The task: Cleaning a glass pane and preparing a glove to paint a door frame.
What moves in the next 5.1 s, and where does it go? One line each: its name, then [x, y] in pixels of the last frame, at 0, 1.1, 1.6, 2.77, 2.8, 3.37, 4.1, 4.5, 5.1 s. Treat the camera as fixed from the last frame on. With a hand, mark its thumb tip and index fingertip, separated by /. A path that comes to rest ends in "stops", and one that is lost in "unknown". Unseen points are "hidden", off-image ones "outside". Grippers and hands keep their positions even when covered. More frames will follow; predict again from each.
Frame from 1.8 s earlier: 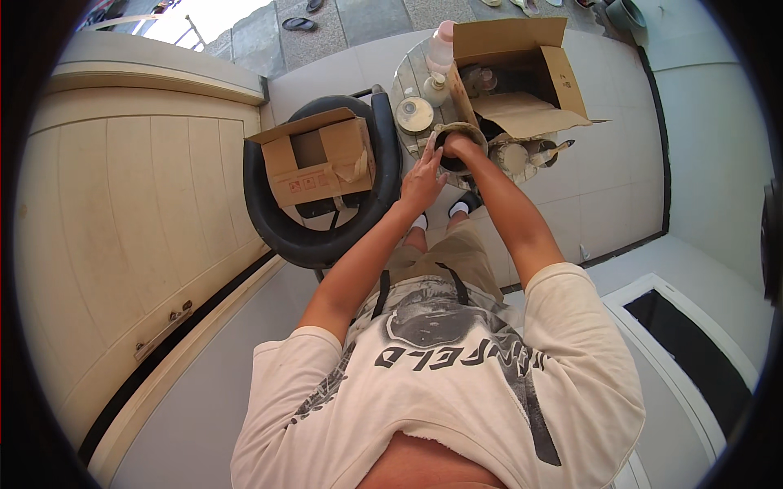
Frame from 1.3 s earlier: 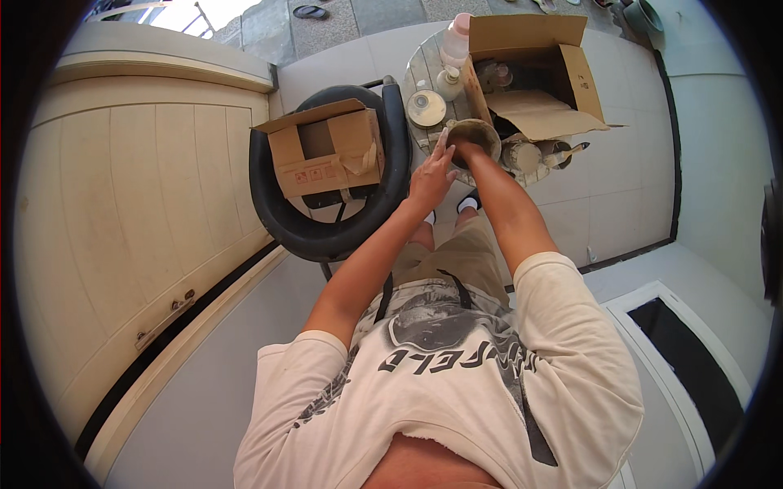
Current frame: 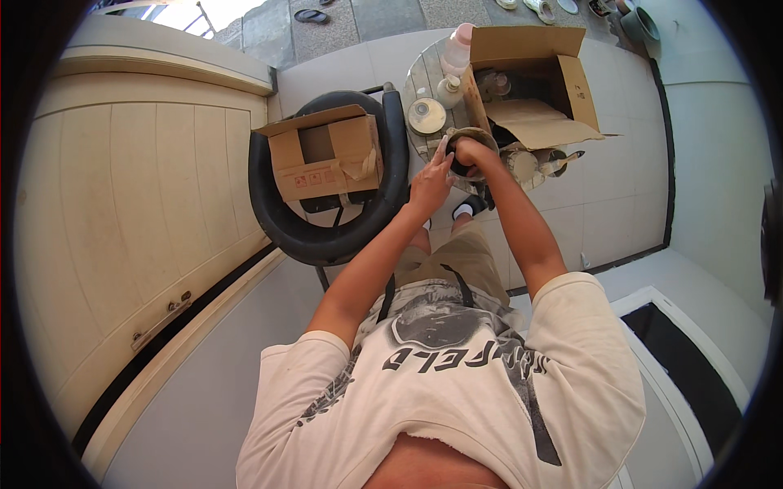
black cloth: [459, 163] [460, 165] [464, 160] [471, 153] [473, 152] [478, 154] [470, 151] stops
left hand: [458, 182]/[458, 156] [455, 181]/[454, 155] [456, 181]/[455, 156] [460, 171]/[455, 145] [460, 170]/[455, 144] [474, 146]/[473, 141] [476, 150]/[476, 143] stops
right hand: [461, 157]/[455, 154] [446, 159]/[452, 158] [461, 158]/[466, 155] [474, 136]/[480, 138] [476, 136]/[481, 138] [480, 133]/[475, 132] [475, 127]/[470, 127] [486, 125]/[481, 126] [477, 130]/[475, 128]

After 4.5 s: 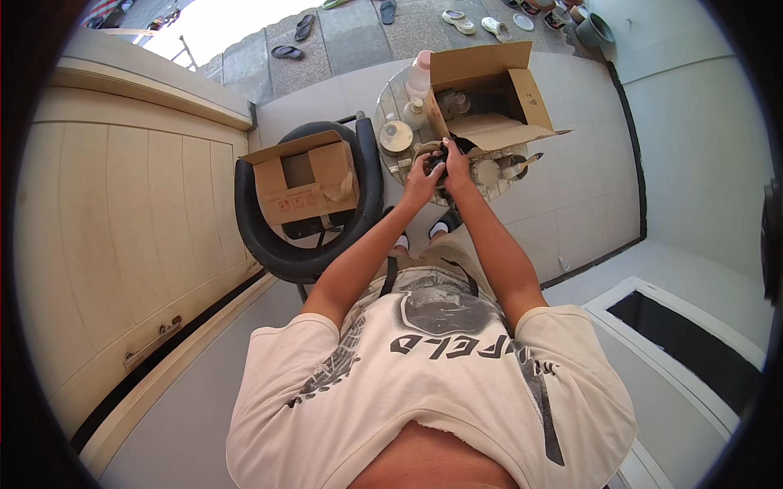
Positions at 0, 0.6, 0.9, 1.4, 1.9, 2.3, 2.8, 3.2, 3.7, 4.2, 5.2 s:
black cloth: [437, 165] [433, 165] [440, 153] [426, 149] [431, 156] [431, 162] [435, 162] [435, 164] [433, 165] [434, 149] [437, 153]
left hand: [440, 166]/[431, 157] [439, 165]/[435, 156] [426, 148]/[432, 147] [415, 134]/[438, 142] [417, 134]/[437, 142] [416, 135]/[433, 144] [428, 143]/[440, 153] [431, 147]/[434, 141] [432, 149]/[434, 142] [430, 143]/[439, 141] [422, 144]/[427, 148]

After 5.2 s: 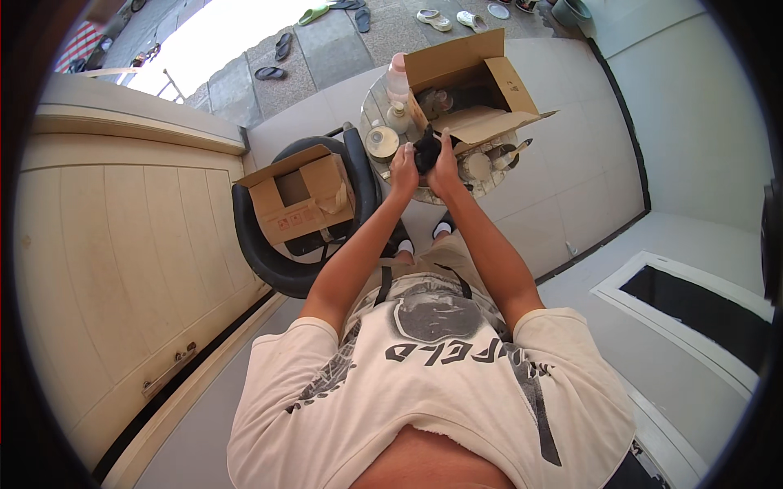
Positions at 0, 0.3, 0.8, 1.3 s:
black cloth: [426, 152] [451, 151] [593, 215] [664, 264]
left hand: [409, 145]/[416, 148] [453, 162]/[443, 136] [591, 198]/[591, 195] [652, 270]/[666, 263]
right hand: [445, 132]/[428, 133] [502, 147]/[475, 129] [594, 237]/[610, 232] [659, 293]/[652, 271]

